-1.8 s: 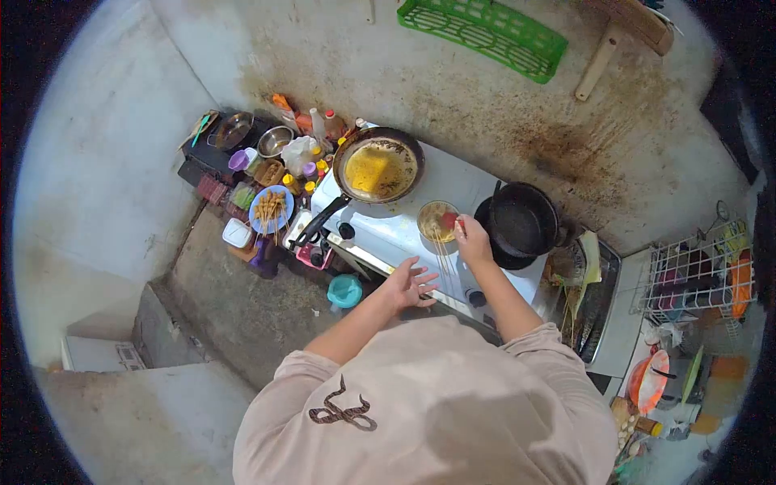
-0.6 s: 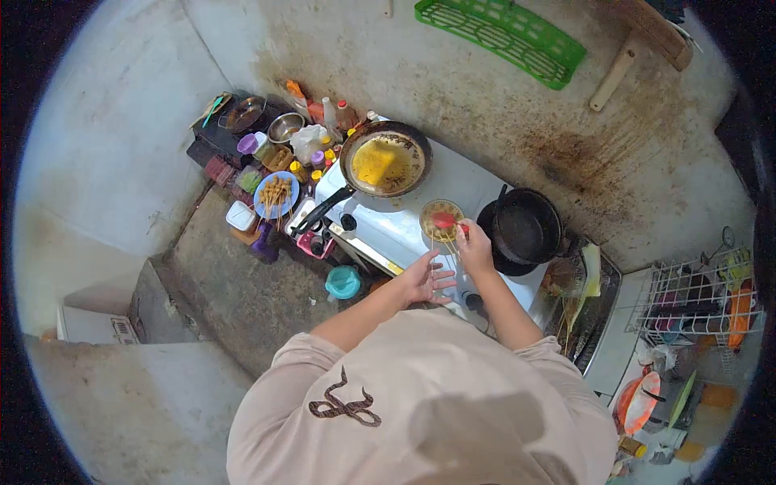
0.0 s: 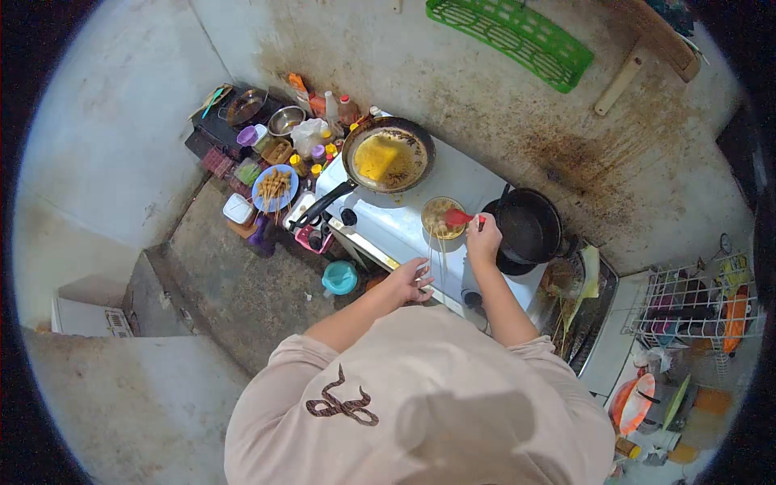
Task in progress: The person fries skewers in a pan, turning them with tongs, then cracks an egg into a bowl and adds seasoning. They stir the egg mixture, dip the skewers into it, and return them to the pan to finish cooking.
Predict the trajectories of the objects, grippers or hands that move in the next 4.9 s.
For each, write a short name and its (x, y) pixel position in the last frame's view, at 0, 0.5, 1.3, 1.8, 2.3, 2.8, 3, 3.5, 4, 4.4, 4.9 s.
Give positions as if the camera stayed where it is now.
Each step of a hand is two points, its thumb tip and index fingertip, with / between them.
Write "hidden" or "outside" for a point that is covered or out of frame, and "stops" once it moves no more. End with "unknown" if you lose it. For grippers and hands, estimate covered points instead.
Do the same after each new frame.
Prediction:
red plastic spoon: (462, 218) (459, 223) (440, 219) (453, 223) (455, 219) (459, 228) (456, 224) (464, 227) stops
bamboo food skewer: hidden hidden hidden hidden hidden (454, 239) (454, 239) (467, 243) (467, 242) (473, 244) (406, 182)
left hand: (427, 260)/(426, 265) (410, 259)/(412, 261) (420, 270)/(429, 272) (410, 268)/(420, 271) (406, 269)/(416, 270) (407, 269)/(417, 270) (415, 268)/(424, 269) (408, 270)/(417, 271) (392, 280)/(402, 278) (387, 288)/(396, 287) (335, 284)/(344, 282)
right hand: (476, 218)/(478, 217) (467, 223)/(470, 220) (448, 220)/(451, 215) (459, 213)/(465, 211) (465, 220)/(469, 218) (472, 227)/(474, 228) (470, 221)/(471, 224) (498, 258)/(497, 262) (498, 257)/(497, 260) (499, 273)/(500, 272) (435, 198)/(434, 200)

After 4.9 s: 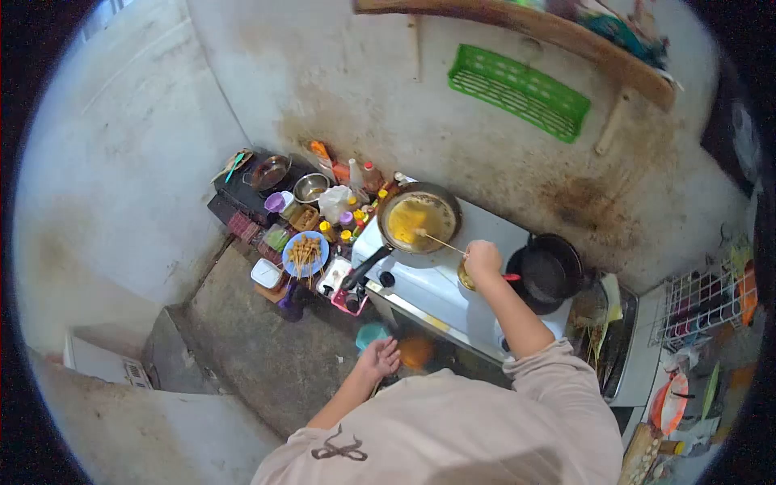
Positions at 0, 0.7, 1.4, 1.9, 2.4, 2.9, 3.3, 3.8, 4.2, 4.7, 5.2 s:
red plastic spoon: (508, 276) (508, 276) (490, 278) (489, 279) (497, 270) (432, 218) (422, 206) (418, 204) (412, 208) (437, 203) (484, 268)
bamboo food skewer: (441, 242) (419, 229) stops
left hand: (383, 342)/(391, 339) (342, 331)/(347, 334) (460, 301)/(477, 315) (445, 312)/(460, 321) (391, 310)/(408, 315) (345, 315)/(363, 317) (307, 336)/(322, 334) (304, 333)/(318, 332) (306, 331)/(321, 330) (309, 332)/(323, 331) (341, 331)/(354, 332)
right hand: (472, 254)/(471, 256) (504, 259)/(514, 257) (499, 273)/(500, 271) (500, 279)/(498, 278) (511, 281)/(508, 279) (446, 214)/(442, 216) (427, 197)/(429, 203) (419, 196)/(423, 201) (411, 198)/(417, 199) (448, 197)/(449, 198) (485, 273)/(488, 274)

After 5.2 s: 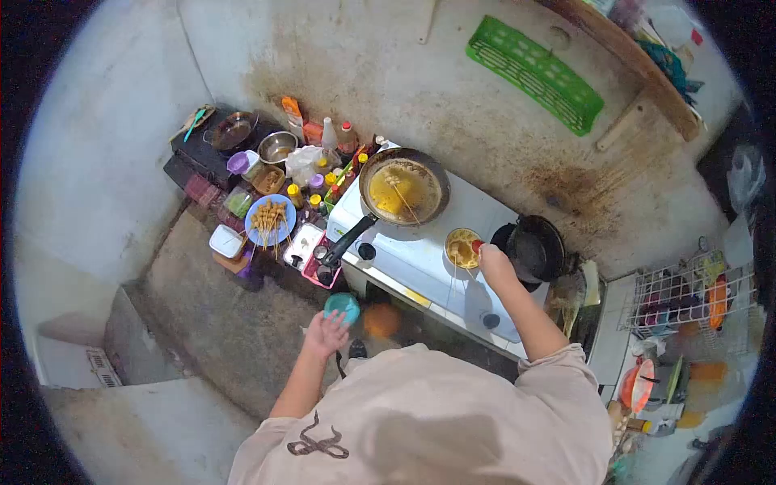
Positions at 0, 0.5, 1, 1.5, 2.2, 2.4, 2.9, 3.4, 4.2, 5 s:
red plastic spoon: (477, 246) (476, 253) (480, 233) (410, 186) (386, 173) (379, 170) (379, 174) (370, 178) (488, 247) (479, 258)
left hand: (322, 312)/(337, 312) (322, 326)/(338, 322) (323, 313)/(338, 309) (288, 331)/(302, 327) (269, 329)/(281, 324) (268, 330)/(280, 325) (272, 330)/(284, 325) (282, 330)/(294, 325) (328, 310)/(330, 308) (417, 297)/(427, 303)
right hand: (482, 253)/(483, 254) (491, 256)/(488, 254) (502, 240)/(497, 238) (424, 182)/(423, 182) (395, 165)/(399, 165) (388, 163)/(392, 163) (386, 176)/(389, 173) (380, 185)/(381, 182) (502, 247)/(501, 244) (495, 264)/(486, 270)

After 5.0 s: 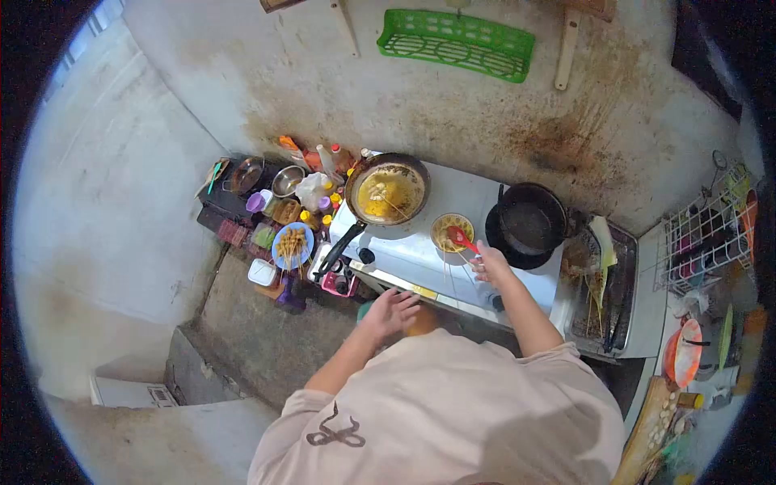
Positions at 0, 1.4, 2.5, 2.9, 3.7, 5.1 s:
red plastic spoon: (463, 240) (468, 238) (467, 235) (460, 245) (460, 242) (478, 230)
bamboo food skewer: (444, 263) (438, 244) (434, 247) (434, 236) (436, 252) (428, 247)
left hand: (397, 288)/(411, 293) (430, 263)/(436, 266) (424, 260)/(426, 269) (422, 248)/(425, 258) (424, 269)/(429, 278) (412, 261)/(417, 274)
right hand: (478, 243)/(475, 250) (480, 239)/(476, 246) (479, 249)/(479, 247) (474, 245)/(471, 248) (479, 250)/(476, 249) (493, 235)/(491, 237)

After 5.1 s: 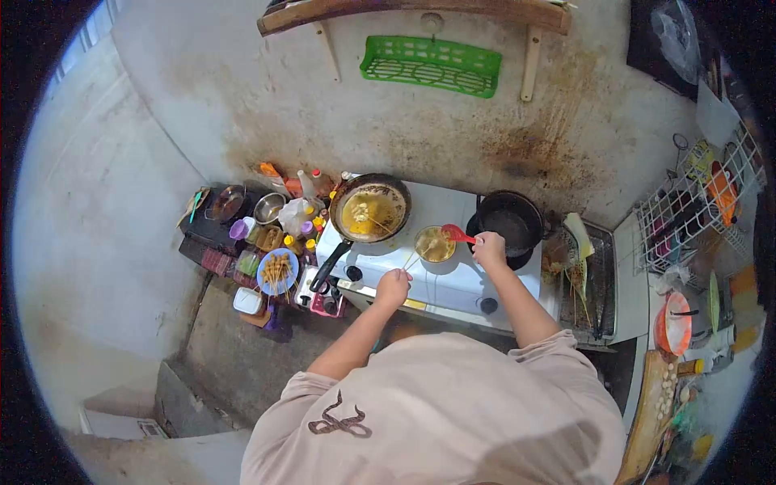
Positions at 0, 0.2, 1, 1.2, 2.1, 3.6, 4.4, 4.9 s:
red plastic spoon: (461, 235) (448, 244) stops
bamboo food skewer: (415, 257) (421, 257) (422, 263) (424, 264) (445, 261) (379, 209) (367, 223) (374, 209)
left hand: (402, 270)/(407, 282) (411, 274)/(414, 284) (413, 279)/(419, 287) (422, 278)/(431, 285) (413, 277)/(422, 286) (317, 359)/(326, 362) stops
right hand: (476, 239)/(474, 241) (464, 248)/(463, 248) (456, 255)/(458, 253) (449, 252)/(453, 244) (450, 273)/(450, 274) (385, 215)/(384, 211) (375, 228)/(376, 228) (378, 216)/(380, 218)

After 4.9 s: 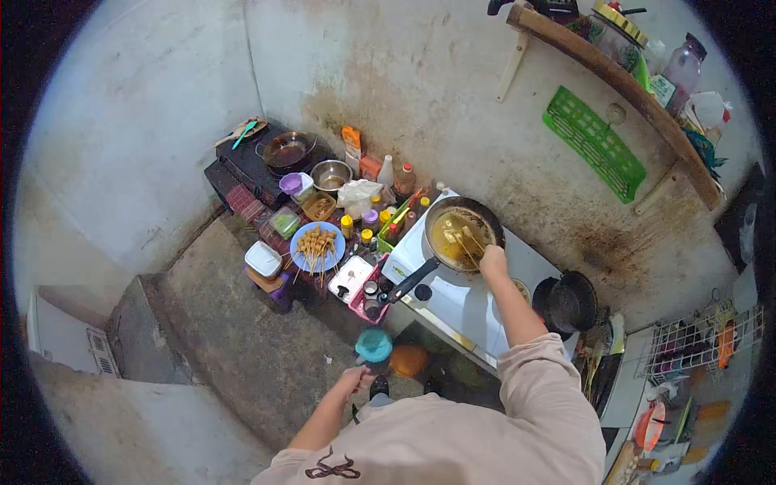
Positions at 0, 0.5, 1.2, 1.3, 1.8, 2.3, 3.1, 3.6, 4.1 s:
red plastic spoon: (515, 301) (515, 301) (515, 301) (515, 301) (515, 301) (524, 303) (508, 307) (528, 306) (532, 301)
bamboo food skewer: (501, 317) (501, 317) (501, 317) (501, 317) (501, 317) (500, 316) (496, 300) (495, 313) (495, 309)
left hand: (364, 367)/(370, 371) (367, 369)/(373, 373) (423, 355)/(424, 358) (430, 354)/(432, 356) (512, 345)/(513, 352) (523, 338)/(523, 338) (510, 323)/(509, 325) (504, 327)/(503, 331) (501, 325)/(500, 328)
right hand: (489, 254)/(486, 255) (517, 248)/(518, 239) (510, 326)/(508, 330) (522, 326)/(522, 324) (537, 327)/(528, 333) (546, 310)/(546, 307) (534, 313)/(531, 316) (549, 318)/(548, 319) (542, 317)/(543, 314)

